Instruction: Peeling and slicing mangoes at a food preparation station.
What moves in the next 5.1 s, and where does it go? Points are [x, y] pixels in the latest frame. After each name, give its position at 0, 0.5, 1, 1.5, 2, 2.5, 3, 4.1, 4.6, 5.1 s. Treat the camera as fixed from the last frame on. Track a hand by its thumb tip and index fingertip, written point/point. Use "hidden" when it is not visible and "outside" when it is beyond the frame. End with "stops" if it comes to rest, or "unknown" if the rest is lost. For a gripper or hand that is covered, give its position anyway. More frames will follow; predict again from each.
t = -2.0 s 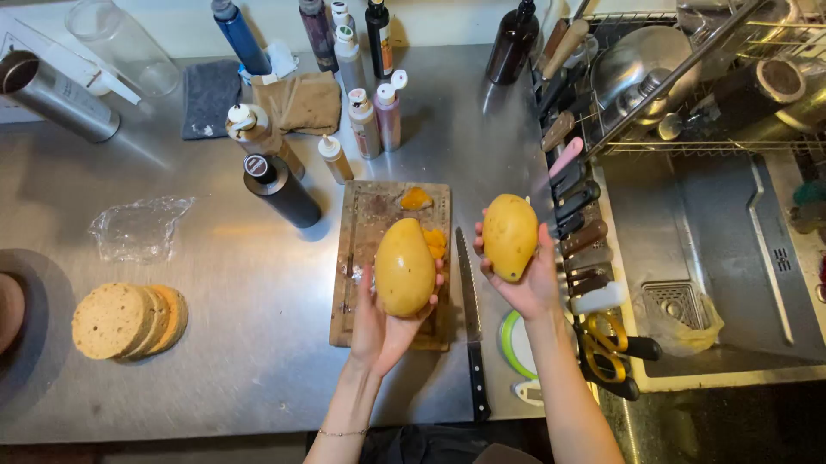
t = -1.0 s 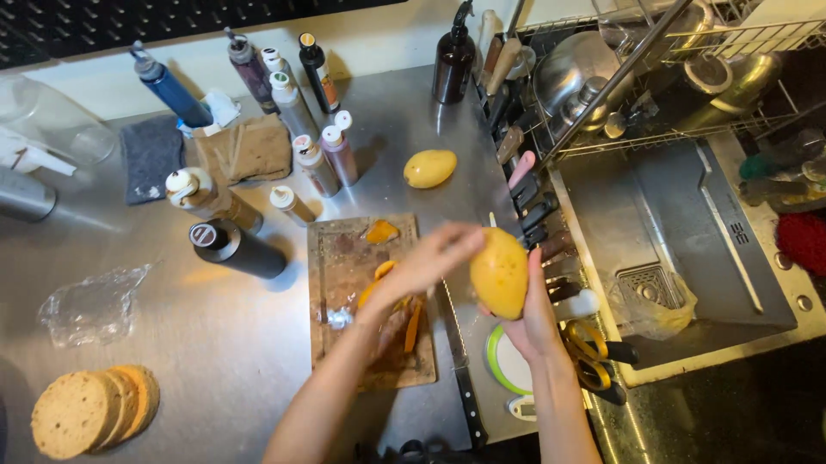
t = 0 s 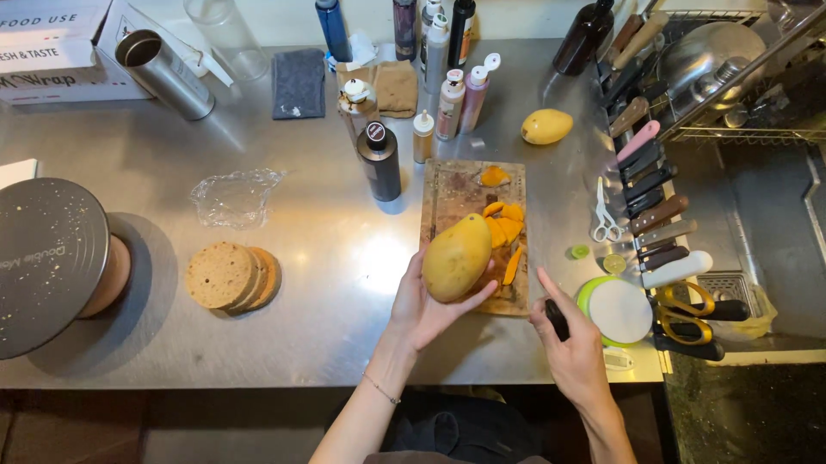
speckled yellow mango: [457, 258] [424, 234] [417, 227] [411, 232] [412, 244] [426, 251] [442, 258] [457, 273] [465, 275] [465, 276]
long serrated knife with black handle: [552, 313] [404, 271] [394, 259] [439, 263] [446, 266] [469, 250] [488, 239] [528, 269] [526, 237] [438, 319]
left hand: [425, 243]/[471, 237] [396, 218]/[444, 214] [386, 215]/[436, 208] [375, 220]/[425, 207] [375, 228]/[424, 211] [392, 234]/[444, 225] [409, 261]/[471, 252] [362, 240]/[347, 227] [473, 292]/[453, 257] [449, 241]/[463, 247]
right hand: [532, 311]/[549, 268] [465, 299]/[470, 246] [458, 283]/[460, 226] [486, 290]/[496, 230] [488, 293]/[502, 235] [513, 285]/[526, 230] [533, 269]/[548, 210] [533, 307]/[518, 303] [542, 274]/[529, 261] [501, 333]/[499, 295]

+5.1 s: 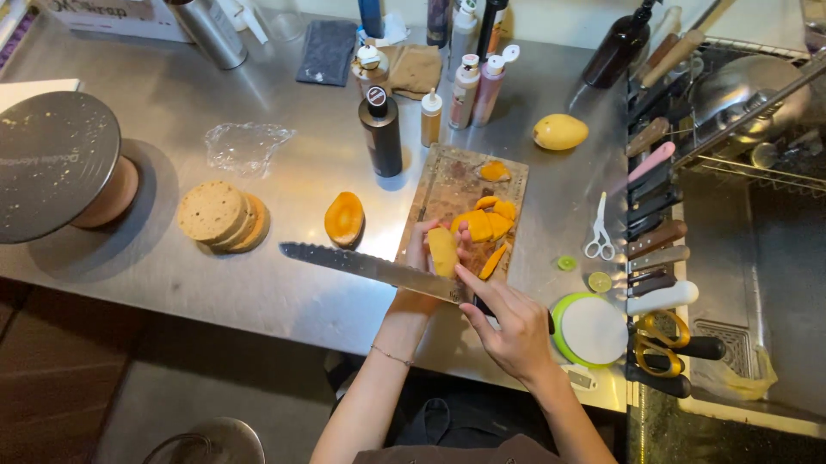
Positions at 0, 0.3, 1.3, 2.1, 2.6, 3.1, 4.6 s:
speckled yellow mango: [441, 250] [434, 248] [436, 261] [430, 311] outside outside outside
long serrated knife with black handle: [398, 275] [383, 277] [396, 256] [399, 266] [525, 448] outside outside
left hand: [435, 217]/[448, 226] [422, 215]/[431, 229] [413, 221]/[432, 224] [428, 257]/[458, 263] outside outside outside
right hand: [461, 305]/[464, 267] [445, 307]/[441, 268] [457, 297]/[451, 260] [448, 341]/[459, 296] outside outside outside

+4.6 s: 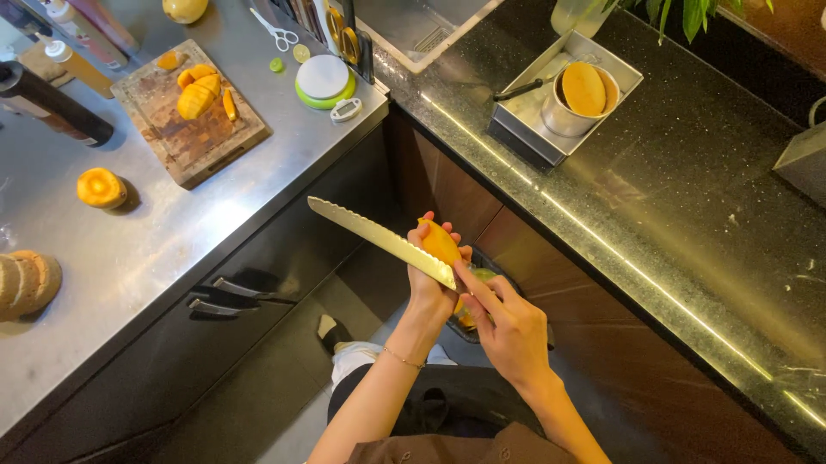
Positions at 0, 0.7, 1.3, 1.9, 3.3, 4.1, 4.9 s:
speckled yellow mango: [439, 242] [449, 245] [452, 262] [460, 269] [426, 259] [443, 239] [451, 235]
long serrated knife with black handle: [407, 253] [405, 249] [407, 241] [418, 223] [508, 235] [414, 248] [415, 248]
left hand: [424, 225]/[428, 217] [434, 231]/[447, 209] [428, 233]/[458, 218] [440, 238]/[477, 217] [415, 235]/[438, 229] [421, 219]/[436, 217] [429, 216]/[449, 206]
right hand: [464, 296]/[460, 262] [473, 297]/[468, 261] [477, 286]/[472, 247] [488, 270]/[482, 232] [544, 278]/[540, 263] [466, 294]/[465, 256] [479, 288]/[475, 252]

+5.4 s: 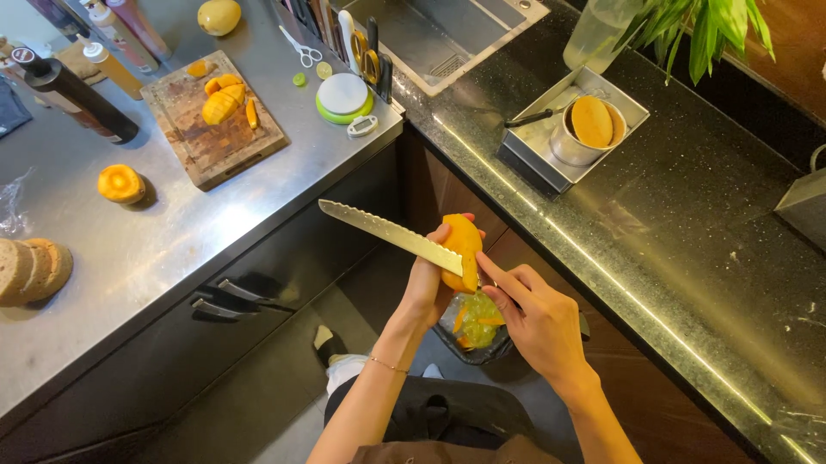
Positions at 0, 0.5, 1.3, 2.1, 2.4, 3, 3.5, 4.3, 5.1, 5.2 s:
speckled yellow mango: [461, 251] [467, 265] [482, 291] [431, 260] [433, 258] [439, 260] [441, 270] [450, 288] [408, 262] [384, 246]
long serrated knife with black handle: [416, 244] [425, 238] [451, 218] [415, 261] [402, 276] [402, 270] [400, 269] [420, 243] [507, 257] [524, 262]
left hand: [443, 226]/[470, 221] [449, 236]/[481, 230] [479, 262]/[505, 256] [416, 237]/[432, 234] [420, 235]/[434, 233] [423, 234]/[446, 226] [432, 234]/[455, 237] [453, 240]/[483, 250] [399, 238]/[420, 243] [362, 230]/[379, 230]
right hand: [483, 290]/[481, 255] [491, 284]/[490, 247] [517, 271]/[514, 247] [520, 301]/[525, 275] [455, 313]/[453, 278] [462, 309]/[458, 271] [463, 310]/[460, 264] [486, 294]/[483, 255] [536, 303]/[533, 286] [536, 302]/[544, 281]

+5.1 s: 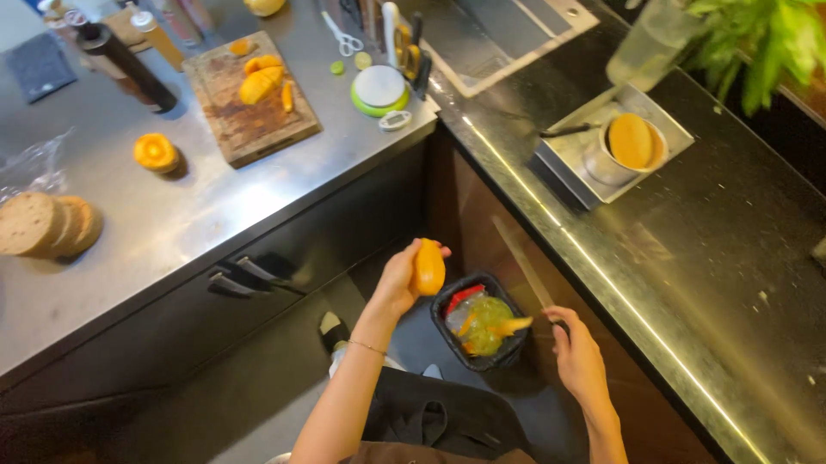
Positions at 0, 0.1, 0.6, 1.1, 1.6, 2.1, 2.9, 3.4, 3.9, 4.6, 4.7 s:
speckled yellow mango: [429, 267] [406, 248] [268, 144] [259, 120] [273, 118] [275, 114] [271, 114] stops
long serrated knife with black handle: [529, 275] [546, 281] [385, 170] [307, 123] [319, 119] [321, 126] [311, 125] [308, 134] [308, 133] [300, 129] [300, 134]
left hand: [423, 242]/[443, 250] [386, 230]/[403, 232] [279, 140]/[254, 137] [267, 120]/[233, 132] [288, 132]/[266, 114] [286, 124]/[272, 108] [279, 127]/[263, 114] [279, 129]/[264, 114] [275, 131]/[261, 118] stops
right hand: [554, 325]/[552, 307] [554, 324]/[564, 303] [386, 203]/[390, 187] [327, 147]/[339, 155] [350, 133]/[363, 139] [352, 138]/[370, 145] [343, 135]/[361, 140] [334, 145]/[352, 147] [338, 144]/[356, 146] [331, 141]/[348, 143] [331, 145]/[349, 147]

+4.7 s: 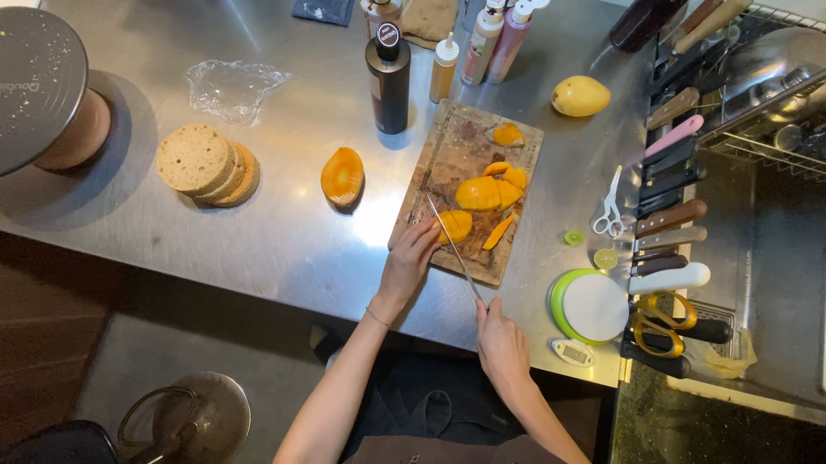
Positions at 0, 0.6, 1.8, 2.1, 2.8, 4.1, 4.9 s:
long serrated knife with black handle: [462, 262] [457, 252] [452, 252] [449, 264] [502, 244] [520, 314] [520, 315]
left hand: [439, 246]/[438, 227] [433, 247]/[430, 230] [427, 246]/[425, 234] [426, 245]/[427, 231] [463, 249]/[455, 216] [480, 261]/[480, 246] [479, 264]/[479, 248]
right hand: [478, 306]/[493, 315] [473, 293]/[486, 305] [469, 298]/[482, 309] [463, 304]/[479, 314] [512, 294]/[512, 305] [539, 361]/[551, 374] [541, 366]/[553, 378]

